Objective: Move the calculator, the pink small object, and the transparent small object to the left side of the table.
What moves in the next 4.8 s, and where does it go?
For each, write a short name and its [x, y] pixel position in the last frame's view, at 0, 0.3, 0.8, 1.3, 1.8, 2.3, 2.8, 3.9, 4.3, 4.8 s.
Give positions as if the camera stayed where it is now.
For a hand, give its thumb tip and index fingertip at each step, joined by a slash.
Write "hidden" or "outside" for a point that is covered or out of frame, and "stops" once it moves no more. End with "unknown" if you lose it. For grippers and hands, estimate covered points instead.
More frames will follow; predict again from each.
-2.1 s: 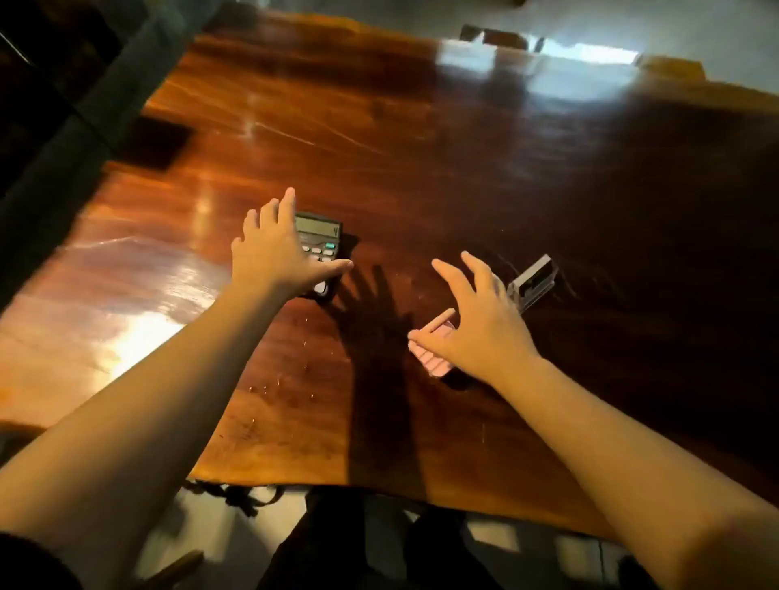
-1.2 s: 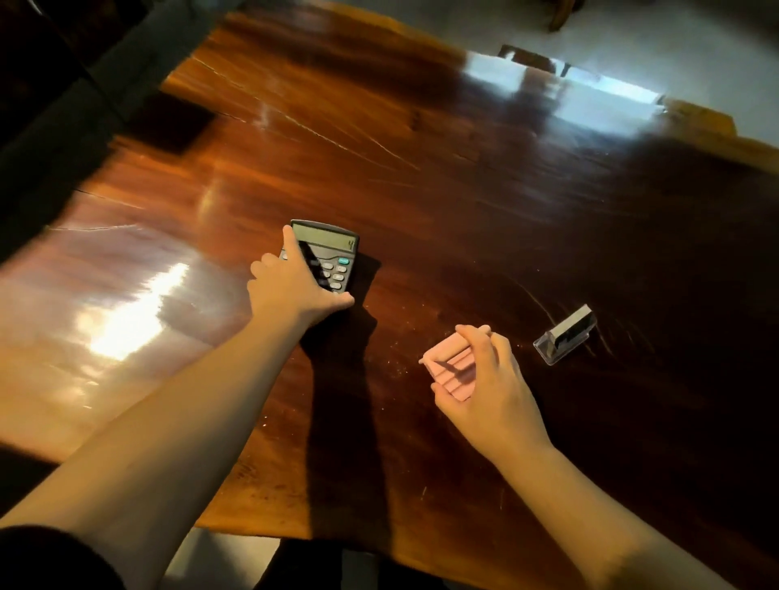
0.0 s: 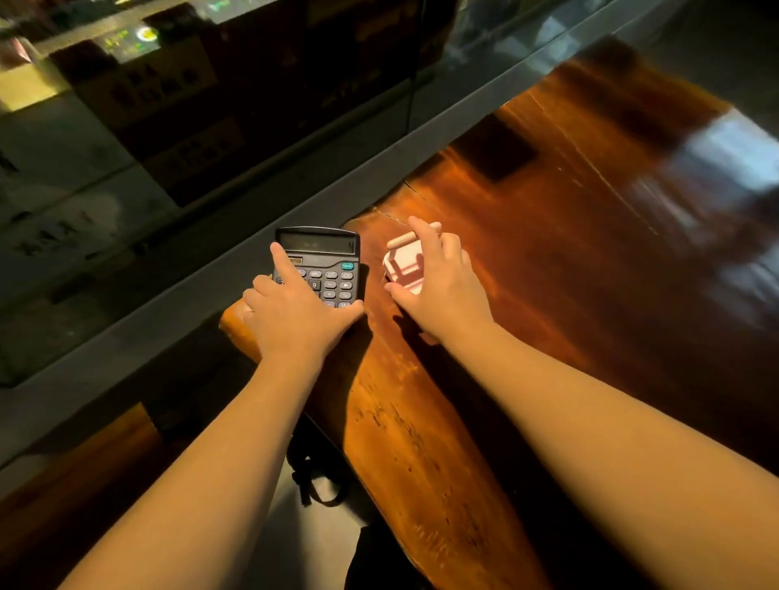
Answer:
transparent card holder: outside outside outside outside outside outside [720, 408] [483, 278] [496, 280] [504, 287]
left hand: [368, 294]/[269, 246] [370, 299]/[275, 253] [579, 373]/[548, 300] outside outside outside/[759, 434] [610, 404]/[570, 330] [441, 357]/[409, 309] [457, 358]/[429, 306] [616, 417]/[580, 340]
right hand: [387, 284]/[411, 219] [393, 284]/[432, 206] [631, 395]/[668, 330] outside outside outside [714, 431]/[757, 382] [466, 299]/[488, 255] [490, 313]/[523, 257] [688, 445]/[735, 395]

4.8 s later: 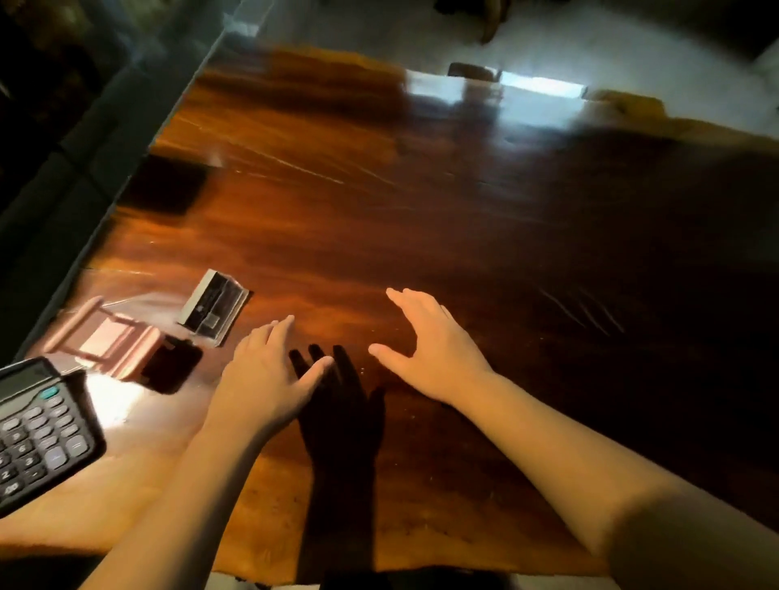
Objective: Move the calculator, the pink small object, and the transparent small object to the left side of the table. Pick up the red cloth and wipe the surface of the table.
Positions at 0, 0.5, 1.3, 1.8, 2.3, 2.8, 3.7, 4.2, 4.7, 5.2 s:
red cloth: hidden outside outside outside outside outside [529, 394] [393, 301] [373, 316] [390, 315]
left hand: [329, 356]/[288, 314] [726, 460]/[668, 372] outside outside outside outside [516, 378]/[531, 375] [364, 287]/[373, 291] [277, 374]/[243, 343] [328, 409]/[267, 345]
right hand: [372, 342]/[388, 285] outside outside outside outside outside [579, 387]/[581, 370] [429, 281]/[437, 267] [324, 329]/[317, 298] [346, 328]/[346, 292]

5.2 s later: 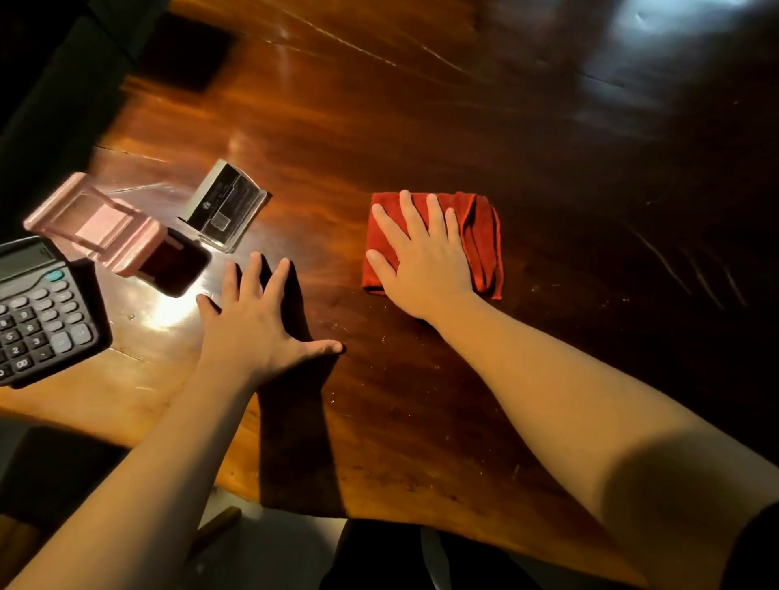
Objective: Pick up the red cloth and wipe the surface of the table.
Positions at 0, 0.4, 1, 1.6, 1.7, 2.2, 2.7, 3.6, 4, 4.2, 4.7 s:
red cloth: [433, 244] [592, 280] outside [547, 341] [497, 333] [368, 343] [578, 410] [746, 555] [518, 479] [391, 449] [336, 426]
left hand: [341, 342]/[283, 258] [371, 346]/[293, 259] [454, 348]/[402, 252] [366, 368]/[307, 285] [342, 377]/[278, 294] [301, 394]/[236, 310] [496, 418]/[449, 315] [575, 503]/[533, 391] [351, 445]/[315, 373] [258, 444]/[225, 383] [243, 404]/[235, 338]
right hand: [375, 251]/[382, 207] [534, 266]/[550, 227] [733, 356]/[768, 332] [488, 327]/[525, 281] [437, 325]/[466, 275] [314, 369]/[311, 316] [514, 408]/[528, 356] [683, 519]/[709, 472] [450, 470]/[466, 412] [322, 466]/[324, 407] [275, 459]/[260, 408]

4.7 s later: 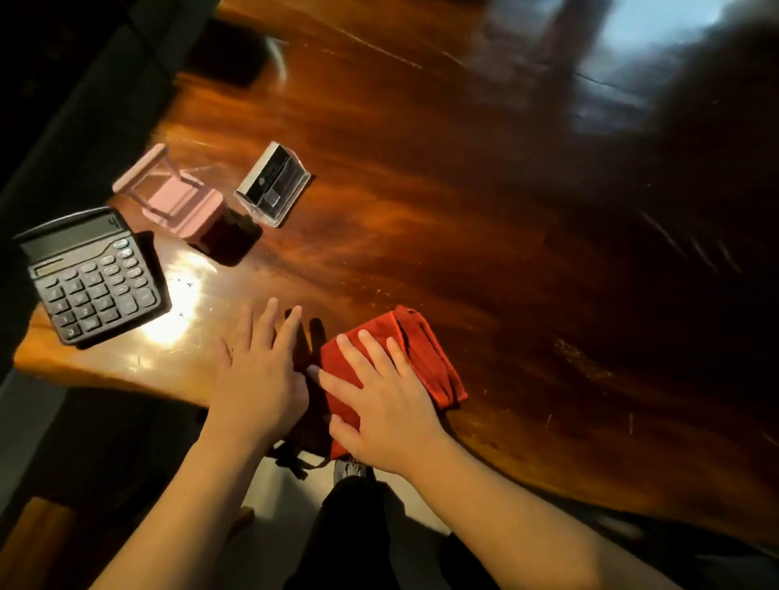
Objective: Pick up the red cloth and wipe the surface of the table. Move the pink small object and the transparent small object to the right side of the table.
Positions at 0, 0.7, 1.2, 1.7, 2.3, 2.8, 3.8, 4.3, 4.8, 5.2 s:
pink miniature chair: [172, 195] [172, 195] [172, 195] [172, 195] [172, 195] [210, 173] [671, 161] [702, 189] stops
transparent card holder: [274, 184] [274, 184] [274, 184] [274, 184] [271, 203] [299, 191] [707, 202] [726, 232] [734, 232] [741, 231]
red cloth: [387, 377] [615, 288] [645, 292] stops
left hand: [299, 360]/[291, 299] [521, 299]/[494, 236] [542, 271]/[513, 214] [344, 200]/[301, 147] [218, 231]/[127, 145] [240, 217]/[195, 152] [665, 200]/[691, 123] [691, 229]/[730, 150] [647, 176]/[627, 96] [392, 139]/[343, 77]
right hand: [330, 411]/[314, 364] [562, 279]/[575, 241] [591, 277]/[609, 239] [442, 193]/[453, 143] [283, 205]/[234, 159] [301, 186]/[275, 152] [714, 207]/[727, 167] [726, 238]/[738, 200] [718, 187]/[741, 147] [471, 161]/[471, 111]

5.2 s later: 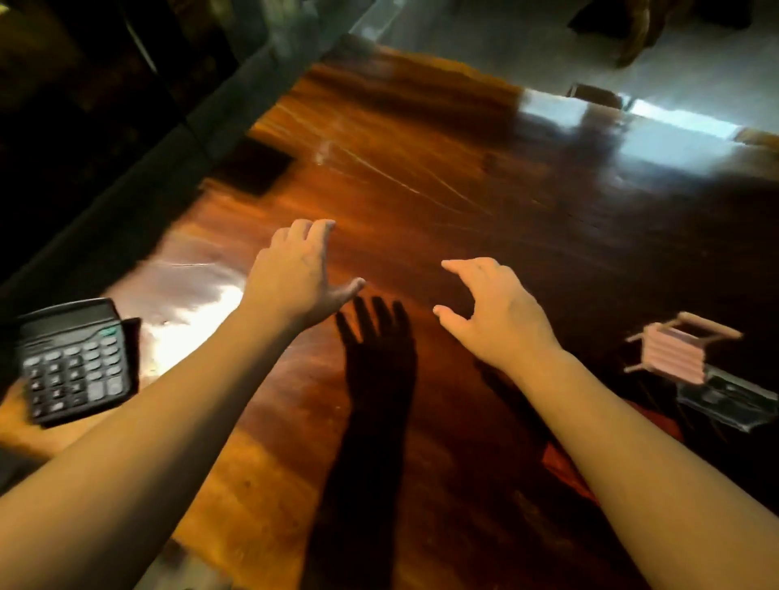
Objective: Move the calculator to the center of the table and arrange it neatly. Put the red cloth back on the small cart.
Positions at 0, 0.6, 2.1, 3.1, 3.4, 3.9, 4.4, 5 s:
black calculator: [73, 361] [73, 361] [513, 282] [551, 310] [559, 315] stops
red cloth: [602, 454] [602, 454] [602, 454] [602, 454] [602, 454] [619, 453] [636, 459] outside
left hand: [365, 280]/[330, 221] [116, 342]/[5, 310] [556, 317]/[498, 227] [609, 341]/[536, 265] [598, 350]/[552, 308] [611, 407]/[578, 401] [626, 429]/[630, 433] [699, 556]/[689, 539]
right hand: [437, 307]/[444, 261] [196, 359]/[192, 318] [566, 370]/[587, 334] [601, 430]/[622, 390] [638, 433]/[652, 401] [657, 434]/[685, 431] [684, 454]/[670, 446] outside

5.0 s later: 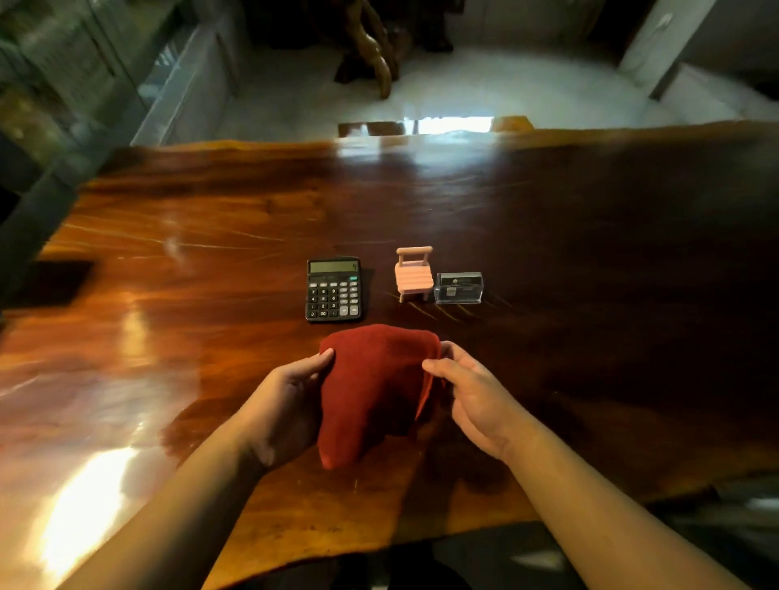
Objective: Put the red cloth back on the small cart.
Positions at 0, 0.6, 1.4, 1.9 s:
red cloth: [376, 389] [585, 534] outside outside
left hand: [337, 358]/[364, 360] [564, 455]/[543, 429] outside outside
right hand: [423, 367]/[418, 356] [708, 573]/[708, 537] outside outside

